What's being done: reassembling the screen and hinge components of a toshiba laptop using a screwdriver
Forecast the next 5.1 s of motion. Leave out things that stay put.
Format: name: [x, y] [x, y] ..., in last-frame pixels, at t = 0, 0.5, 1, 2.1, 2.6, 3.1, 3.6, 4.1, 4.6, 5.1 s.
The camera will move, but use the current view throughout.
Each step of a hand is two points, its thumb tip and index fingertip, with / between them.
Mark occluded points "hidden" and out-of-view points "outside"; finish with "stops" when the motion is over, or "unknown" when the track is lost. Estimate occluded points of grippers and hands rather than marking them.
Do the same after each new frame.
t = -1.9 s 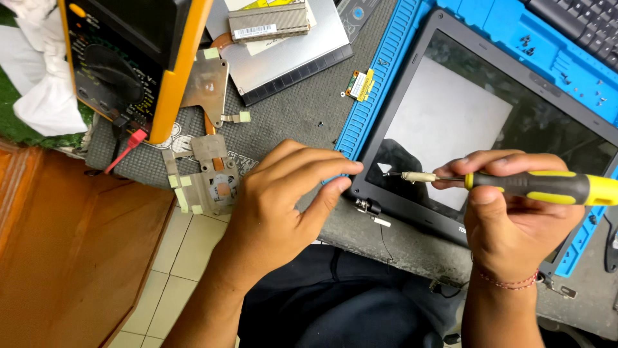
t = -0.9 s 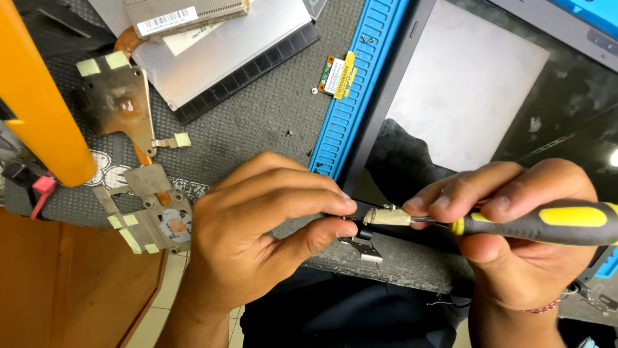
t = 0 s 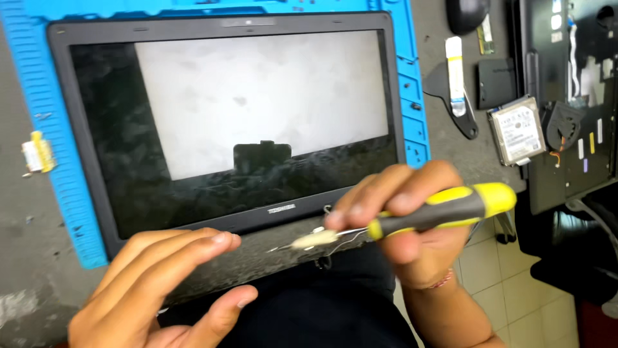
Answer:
yellow and black screwdriver: [415, 218] [515, 160] [508, 164] outside outside outside outside outside outside outside
left hand: [255, 277]/[232, 236] [372, 217]/[367, 210] [383, 210]/[380, 203] [381, 213]/[372, 199] unknown
right hand: [402, 242]/[400, 204] [515, 164]/[500, 151] [499, 172]/[485, 156] outside outside outside [413, 1]/outside outside outside outside

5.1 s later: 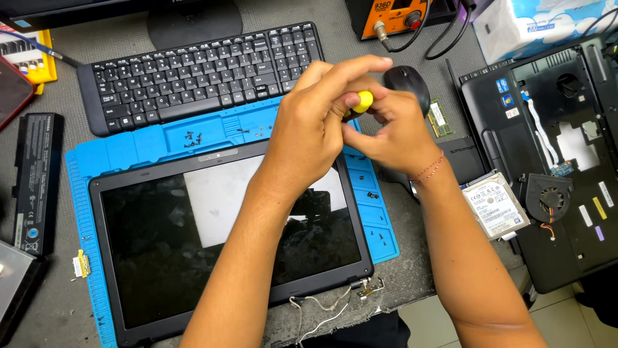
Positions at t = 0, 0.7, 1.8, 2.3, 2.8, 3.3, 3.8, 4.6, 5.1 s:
yellow and black screwdriver: [361, 102] [357, 99] [430, 61] [408, 78] [364, 113] [75, 328] [81, 323] outside outside
left hand: [353, 96]/[383, 60] [353, 102]/[372, 46] [335, 103]/[347, 98] [330, 141]/[318, 112] outside [51, 326]/[45, 315] outside outside outside
right hand: [340, 119]/[340, 99] [343, 120]/[350, 104] [413, 65]/[418, 50] [387, 88]/[392, 69] [361, 102]/[353, 99] [74, 331]/[69, 308] [85, 324]/[84, 310] outside/[101, 346] outside

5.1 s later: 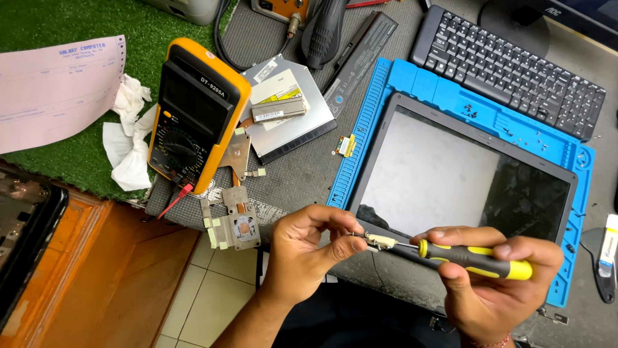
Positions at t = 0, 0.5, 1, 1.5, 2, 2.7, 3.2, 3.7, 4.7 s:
yellow and black screwdriver: [454, 255] outside outside outside [611, 332] outside outside outside outside
left hand: [366, 247]/[354, 229] [515, 347]/[507, 268] [556, 344]/[591, 303] [537, 336]/[586, 298] outside outside outside outside outside
right hand: [450, 263]/[500, 251] outside outside [606, 319]/[603, 310] [575, 317]/[600, 318] [601, 321]/outside [615, 327]/outside [616, 330]/outside outside

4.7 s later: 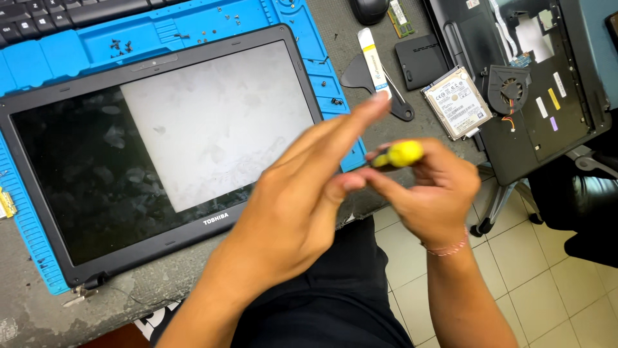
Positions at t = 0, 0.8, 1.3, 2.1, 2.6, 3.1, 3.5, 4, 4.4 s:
yellow and black screwdriver: [396, 156] [339, 152] [215, 165] outside outside [32, 277] [35, 291] outside outside
left hand: [346, 178]/[366, 109] outside outside outside outside outside outside outside outside
right hand: [370, 170]/[392, 158] [349, 147]/[355, 119] [206, 161]/[227, 124] outside outside [33, 301]/[21, 268] [38, 319]/[19, 285] [76, 301]/[53, 271] [11, 327]/[11, 308]

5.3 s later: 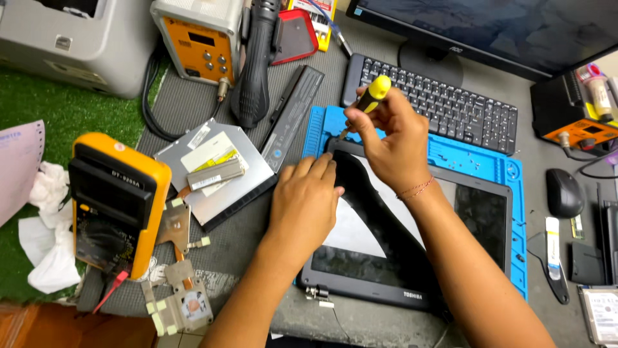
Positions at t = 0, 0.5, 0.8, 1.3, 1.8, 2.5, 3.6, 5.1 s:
yellow and black screwdriver: [367, 102] [367, 111] [374, 125] [382, 118] [367, 118] [371, 116] [390, 122] outside
left hand: [339, 191]/[334, 164] [343, 181]/[334, 158] [393, 138]/[374, 111] [377, 119]/[399, 100] [387, 122]/[383, 73] [386, 123]/[371, 74] [316, 181]/[320, 174] [554, 317]/[545, 311]
right hand: [352, 111]/[363, 90] [350, 118]/[361, 103] [349, 130]/[383, 124] [361, 131]/[375, 129] [353, 136]/[362, 126] [348, 138]/[359, 125] [361, 128]/[380, 104] outside

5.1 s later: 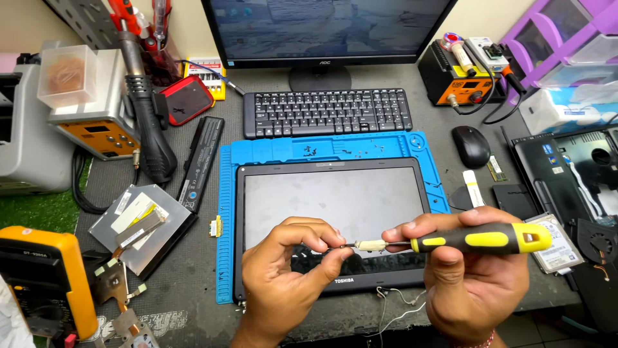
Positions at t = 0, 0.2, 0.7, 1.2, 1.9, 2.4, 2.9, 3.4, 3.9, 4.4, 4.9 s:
yellow and black screwdriver: [456, 241] [479, 249] [582, 283] [586, 222] [450, 131] [445, 138] [455, 137] [450, 132] [455, 133] [454, 134] [473, 127]
left hand: [347, 251]/[323, 247] [365, 250]/[343, 248] [394, 267]/[382, 244] [396, 288]/[393, 212] [414, 192]/[400, 170] [431, 163]/[422, 145] [446, 135]/[483, 112] [469, 131]/[480, 100] [461, 121]/[486, 96] [468, 133]/[478, 96] [434, 130]/[441, 108]
right hand: [448, 249]/[467, 223] [469, 258]/[489, 231] [575, 308]/[588, 271] [597, 230]/[581, 205] [436, 138]/[447, 120] [426, 147]/[440, 133] [432, 148]/[434, 142] [438, 145]/[452, 142] [435, 149]/[443, 138] [436, 146]/[453, 148] [456, 135]/[463, 125]

